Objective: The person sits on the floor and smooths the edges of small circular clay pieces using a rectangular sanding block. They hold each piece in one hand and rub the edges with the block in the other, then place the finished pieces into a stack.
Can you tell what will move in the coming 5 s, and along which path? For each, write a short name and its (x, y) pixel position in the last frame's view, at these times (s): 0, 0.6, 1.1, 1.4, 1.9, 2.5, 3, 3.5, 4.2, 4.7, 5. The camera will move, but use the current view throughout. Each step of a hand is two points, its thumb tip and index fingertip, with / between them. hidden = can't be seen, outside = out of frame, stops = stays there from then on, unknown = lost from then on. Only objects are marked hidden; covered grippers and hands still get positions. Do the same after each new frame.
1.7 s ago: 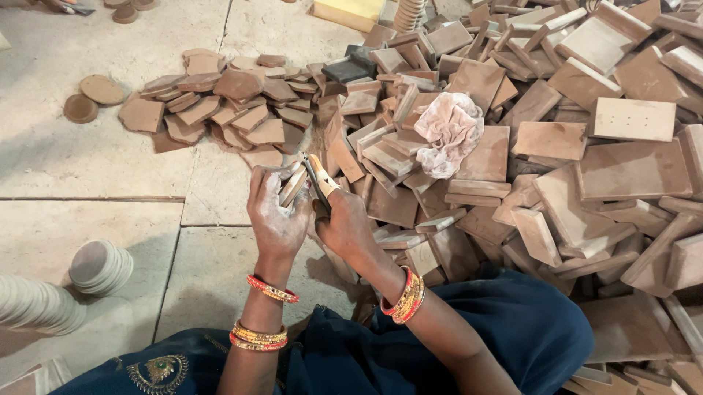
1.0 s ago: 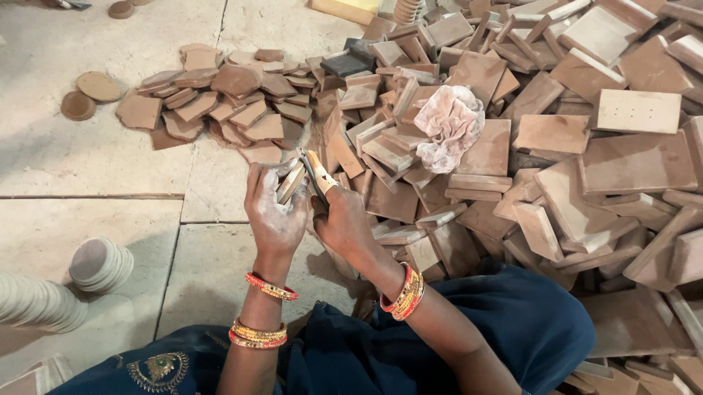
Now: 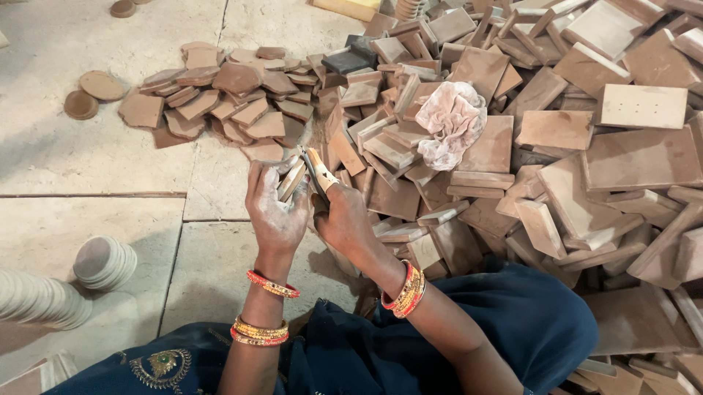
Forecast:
pair of round clay discs: (291, 181) (292, 181) (292, 181) (292, 181) (361, 164) (359, 170) (181, 121) (229, 205) (245, 232) (245, 238) (246, 241)
gray rectangular sanding block: (314, 179) (315, 179) (315, 179) (315, 179) (372, 165) (359, 181) (293, 203) (281, 229) (299, 241) stops
left hand: (303, 183)/(290, 165) (303, 181)/(292, 164) (302, 182)/(291, 165) (304, 180)/(292, 164) (369, 175)/(369, 145) (358, 187)/(369, 153) (204, 128)/(187, 98) (238, 204)/(227, 194) (253, 234)/(243, 221) (253, 242)/(243, 229) (254, 246)/(243, 232)
right hand: (317, 201)/(319, 188) (317, 199)/(321, 192) (317, 199)/(318, 187) (318, 200)/(319, 190) (361, 168)/(368, 153) (361, 172)/(354, 157) (283, 204)/(279, 191) (276, 227)/(271, 221) (295, 239)/(289, 235) stops

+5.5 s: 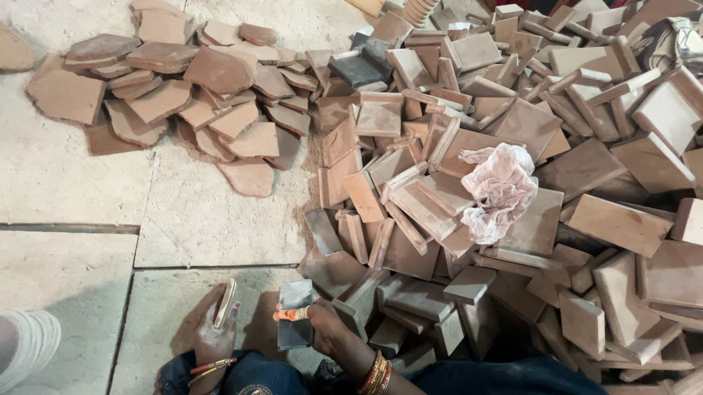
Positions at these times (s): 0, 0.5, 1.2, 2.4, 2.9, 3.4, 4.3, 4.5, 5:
pair of round clay discs: (224, 303) (225, 302) (226, 303) (228, 289) (220, 291) (218, 291) (219, 289) (227, 283) (228, 285)
gray rectangular sanding block: (294, 314) (295, 315) (293, 317) (247, 269) (227, 272) (231, 272) (226, 282) (240, 268) (247, 266)
left hand: (236, 308)/(222, 288) (236, 311)/(222, 290) (235, 311)/(224, 295) (233, 296)/(222, 273) (238, 288)/(224, 278) (230, 292)/(217, 274) (231, 278)/(225, 285) (228, 284)/(222, 275) (232, 295)/(222, 286)
right hand: (292, 311)/(281, 306) (291, 312)/(281, 308) (290, 317)/(281, 311) (264, 288)/(252, 273) (247, 283)/(242, 273) (254, 281)/(250, 278) (236, 294)/(211, 278) (250, 280)/(250, 277) (263, 273)/(255, 268)

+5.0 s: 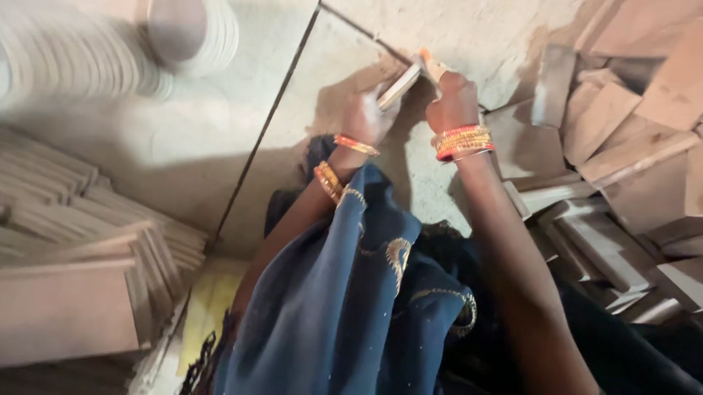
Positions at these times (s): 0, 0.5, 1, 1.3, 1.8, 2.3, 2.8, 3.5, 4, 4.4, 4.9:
pair of round clay discs: (399, 86) (377, 110) (372, 103) (389, 95) (386, 95) (379, 99) (396, 95) (398, 101) (400, 102) (393, 100) (389, 104)
gray rectangular sanding block: (429, 75) (393, 99) (388, 104) (410, 87) (404, 85) (390, 92) (416, 84) (413, 88) (413, 92) (410, 99) (408, 104)
left hand: (398, 99)/(391, 82) (374, 118)/(377, 102) (376, 109)/(383, 96) (381, 107)/(385, 88) (383, 104)/(388, 85) (379, 96)/(382, 91) (402, 104)/(397, 81) (407, 116)/(402, 89) (407, 103)/(406, 91) (410, 99)/(410, 86) (389, 120)/(402, 81)
right hand: (441, 95)/(436, 82) (399, 133)/(399, 112) (397, 135)/(394, 104) (419, 114)/(419, 109) (412, 112)/(411, 104) (401, 131)/(400, 117) (421, 119)/(418, 96) (422, 129)/(421, 119) (421, 132)/(418, 121) (418, 147)/(418, 115) (420, 140)/(420, 130)

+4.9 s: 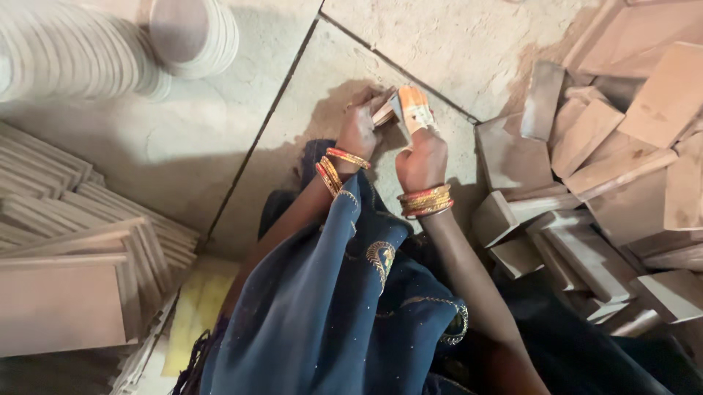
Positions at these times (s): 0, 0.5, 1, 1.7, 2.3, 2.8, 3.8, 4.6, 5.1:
pair of round clay discs: (383, 112) (364, 121) (353, 129) (364, 129) (375, 119) (374, 122) (365, 120) (360, 114) (353, 120)
gray rectangular sanding block: (402, 113) (378, 117) (370, 128) (395, 121) (402, 115) (395, 117) (384, 103) (373, 113) (372, 121)
left hand: (382, 127)/(396, 90) (378, 129)/(378, 112) (373, 133)/(375, 109) (378, 137)/(374, 113) (371, 129)/(372, 112) (363, 132)/(368, 112) (359, 131)/(364, 107) (375, 120)/(374, 106) (375, 119)/(374, 110)
right hand: (412, 149)/(413, 138) (392, 160)/(388, 140) (383, 165)/(378, 141) (406, 134)/(402, 129) (407, 134)/(405, 109) (402, 143)/(400, 135) (397, 134)/(396, 126) (390, 148)/(384, 135) (383, 160)/(377, 130)

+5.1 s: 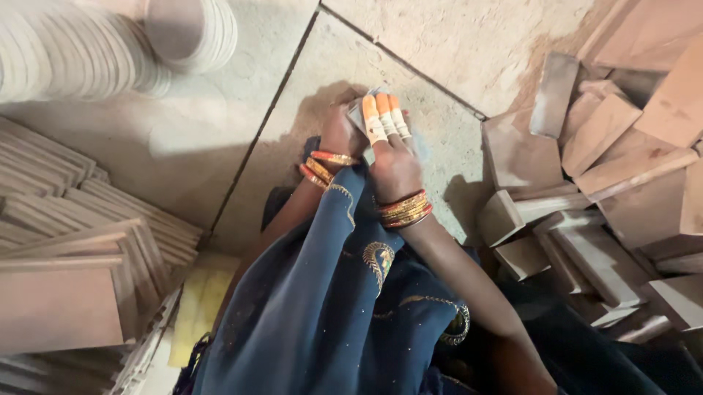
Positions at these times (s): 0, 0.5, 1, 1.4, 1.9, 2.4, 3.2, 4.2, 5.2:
pair of round clay discs: (356, 115) (379, 101) (382, 110) (389, 107) (390, 104) (381, 117) (363, 118) (364, 84) (361, 94)
gray rectangular sanding block: (375, 117) (395, 91) (397, 101) (410, 94) (406, 90) (396, 104) (396, 105) (431, 121) (385, 93)
left hand: (379, 114)/(378, 104) (393, 109)/(381, 91) (386, 112)/(386, 101) (390, 116)/(386, 106) (386, 110)/(381, 112) (376, 118)/(383, 100) (372, 131)/(365, 114) (358, 92)/(342, 64) (366, 129)/(322, 49)
right hand: (386, 157)/(380, 126) (411, 119)/(405, 86) (412, 135)/(408, 121) (417, 113)/(411, 87) (409, 120)/(409, 87) (406, 137)/(405, 128) (390, 129)/(393, 113) (411, 141)/(426, 128) (368, 112)/(374, 73)

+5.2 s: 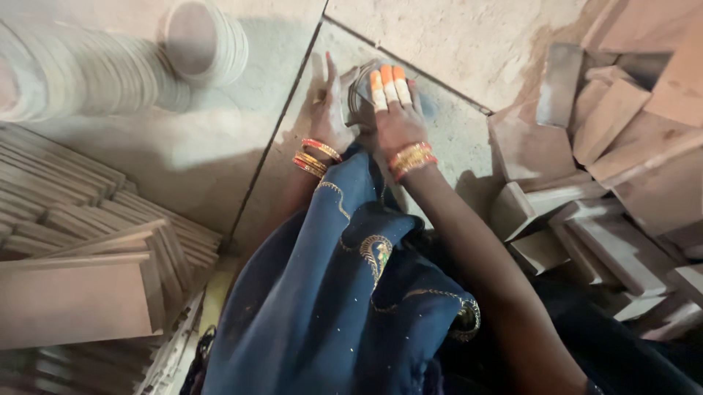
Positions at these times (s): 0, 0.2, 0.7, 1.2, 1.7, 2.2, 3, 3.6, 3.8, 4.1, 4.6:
pair of round clay discs: (366, 94) (369, 96) (365, 96) (361, 93) (349, 91) (362, 92) (374, 93) (372, 101) (372, 105) (374, 102) (374, 100)
gray rectangular sanding block: (390, 92) (388, 97) (388, 91) (389, 86) (378, 94) (387, 100) (412, 122) (415, 115) (412, 115) (396, 71) (398, 136)
left hand: (373, 129)/(325, 53) (375, 127)/(325, 50) (380, 126)/(323, 45) (378, 112)/(342, 51) (364, 113)/(329, 54) (366, 116)/(328, 55) (391, 125)/(356, 45) (379, 142)/(363, 57) (377, 147)/(363, 62) (374, 145)/(365, 59) (372, 145)/(364, 57)
right hand: (374, 112)/(378, 73) (380, 120)/(378, 82) (377, 109)/(379, 69) (371, 103)/(375, 64) (357, 97)/(361, 58) (358, 106)/(369, 67) (395, 146)/(402, 141) (402, 122)/(416, 116) (404, 123)/(422, 115) (408, 100)/(415, 95) (396, 142)/(409, 140)

